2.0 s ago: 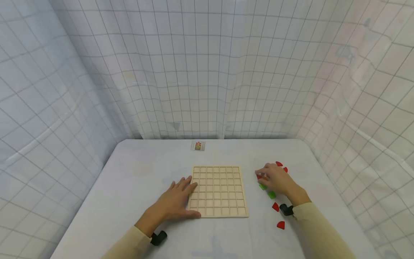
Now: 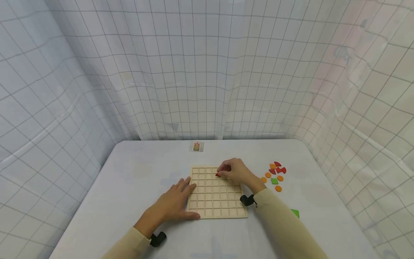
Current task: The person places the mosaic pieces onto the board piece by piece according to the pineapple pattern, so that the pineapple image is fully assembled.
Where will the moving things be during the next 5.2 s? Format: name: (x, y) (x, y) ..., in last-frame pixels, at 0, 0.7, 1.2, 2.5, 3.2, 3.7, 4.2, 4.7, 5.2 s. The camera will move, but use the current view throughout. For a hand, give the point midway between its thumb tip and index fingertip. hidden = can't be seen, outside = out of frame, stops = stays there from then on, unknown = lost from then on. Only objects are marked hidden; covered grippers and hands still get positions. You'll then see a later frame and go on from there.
orange square mosaic piece: (273, 166) (273, 166) (273, 166) (273, 166) (273, 166) (273, 166) (273, 166) (269, 164) (261, 165)
right hand: (212, 173) (208, 174) (208, 176) (231, 171) (259, 166) (267, 167) (266, 167) (262, 165) (254, 166)

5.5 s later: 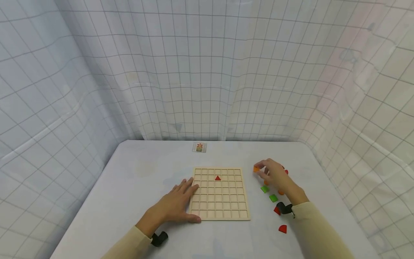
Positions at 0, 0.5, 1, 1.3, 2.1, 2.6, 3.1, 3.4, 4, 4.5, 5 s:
orange square mosaic piece: (256, 170) (242, 175) (229, 181) (224, 183) (217, 183) stops
right hand: (249, 170) (235, 175) (222, 181) (217, 183) (212, 185) (211, 185) (219, 181) (229, 176) (252, 171) (266, 172) (266, 175)

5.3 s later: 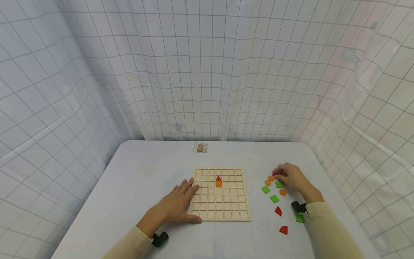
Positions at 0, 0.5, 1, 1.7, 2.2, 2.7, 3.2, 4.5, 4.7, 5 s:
red quarter-circle mosaic piece: (275, 174) (274, 172) (272, 170) (257, 172) (242, 178) (230, 184) (226, 185) stops
right hand: (267, 177) (266, 174) (264, 171) (249, 173) (234, 179) (222, 184) (220, 185) (220, 183) (223, 182) (230, 178)

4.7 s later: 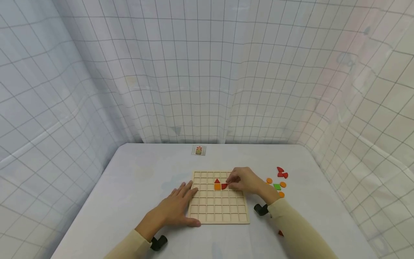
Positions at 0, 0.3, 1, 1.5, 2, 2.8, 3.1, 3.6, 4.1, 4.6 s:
red quarter-circle mosaic piece: (280, 170) (280, 170) (280, 170) (280, 170) (279, 169) (270, 169) (261, 169) (249, 170) (238, 174) (228, 177)
right hand: (222, 184) (228, 180) (253, 169) (268, 167) (269, 171) (261, 170) (253, 170) (241, 171) (230, 174) (220, 176)

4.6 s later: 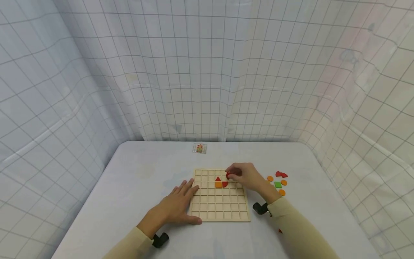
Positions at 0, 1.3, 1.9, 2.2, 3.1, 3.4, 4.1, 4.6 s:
red quarter-circle mosaic piece: (229, 175) (212, 184) stops
right hand: (221, 174) (205, 182) (205, 182) (208, 180) (232, 174) (242, 172) (263, 171) (270, 175)

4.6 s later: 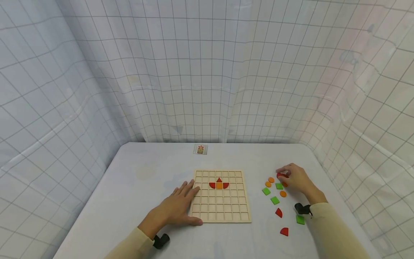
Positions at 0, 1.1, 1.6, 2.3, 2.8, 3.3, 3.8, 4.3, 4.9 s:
orange round mosaic piece: (271, 180) (271, 180) (271, 179) (265, 176) (245, 181) (231, 188) (226, 192) (222, 192) (218, 192)
right hand: (271, 176) (269, 177) (264, 180) (257, 178) (238, 182) (224, 189) (217, 192) (215, 195) (212, 193)

